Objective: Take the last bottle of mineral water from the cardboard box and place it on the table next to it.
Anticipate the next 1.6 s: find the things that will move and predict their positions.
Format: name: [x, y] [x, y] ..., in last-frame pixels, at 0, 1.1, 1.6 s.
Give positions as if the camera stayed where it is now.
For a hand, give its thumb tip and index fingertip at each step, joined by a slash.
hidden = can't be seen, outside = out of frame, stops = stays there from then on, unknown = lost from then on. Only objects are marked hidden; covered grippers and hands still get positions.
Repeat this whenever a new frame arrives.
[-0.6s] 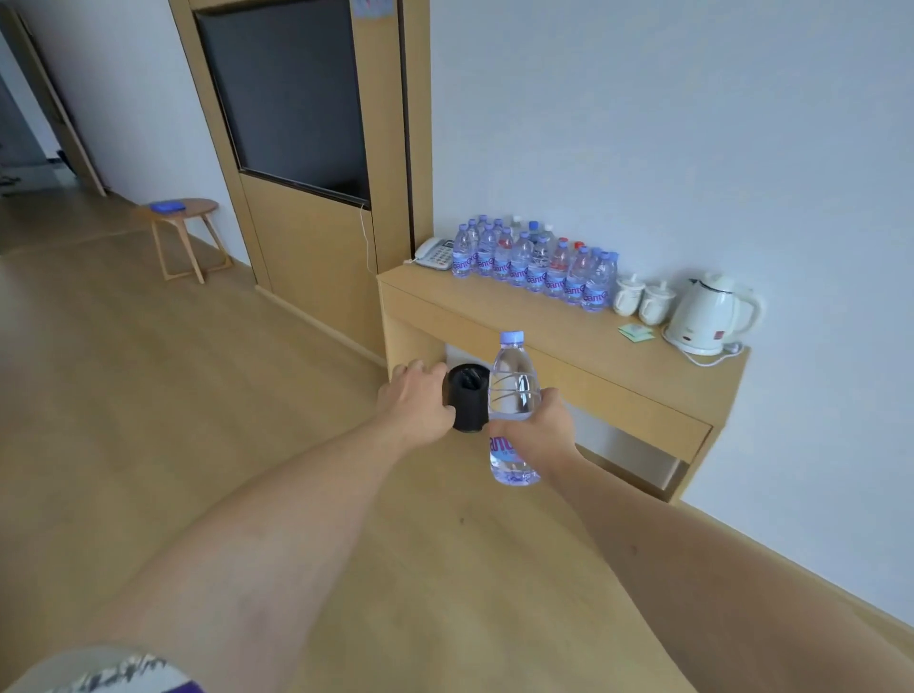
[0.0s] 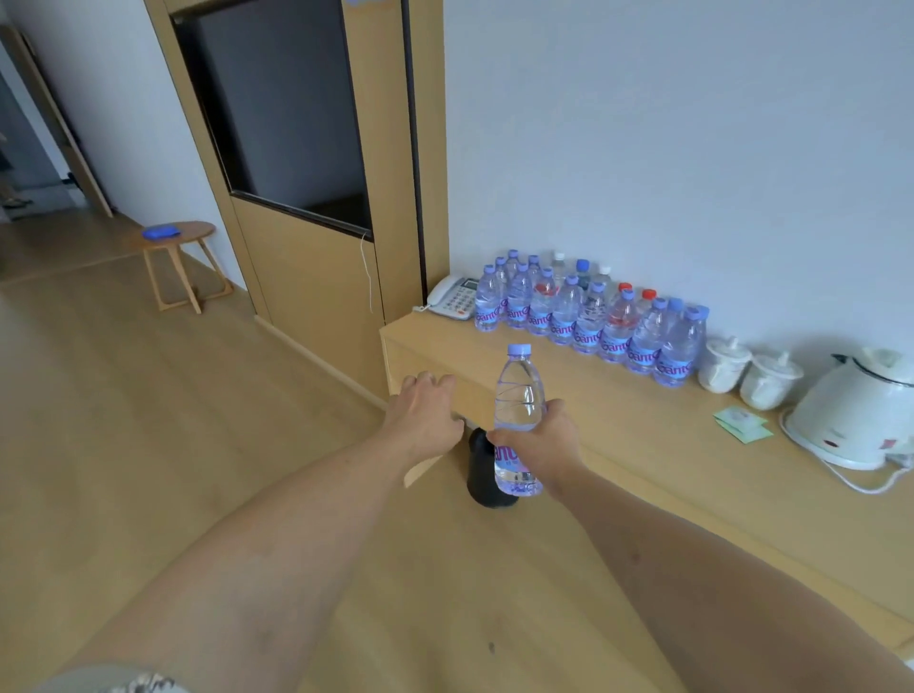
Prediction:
clear water bottle with purple cap and label: [518, 420] [491, 292] [497, 300]
left hand: [457, 418]/[449, 384] [461, 271]/[462, 264] [470, 264]/[473, 257]
right hand: [488, 433]/[529, 414] [477, 286]/[505, 289] [483, 303]/[508, 294]

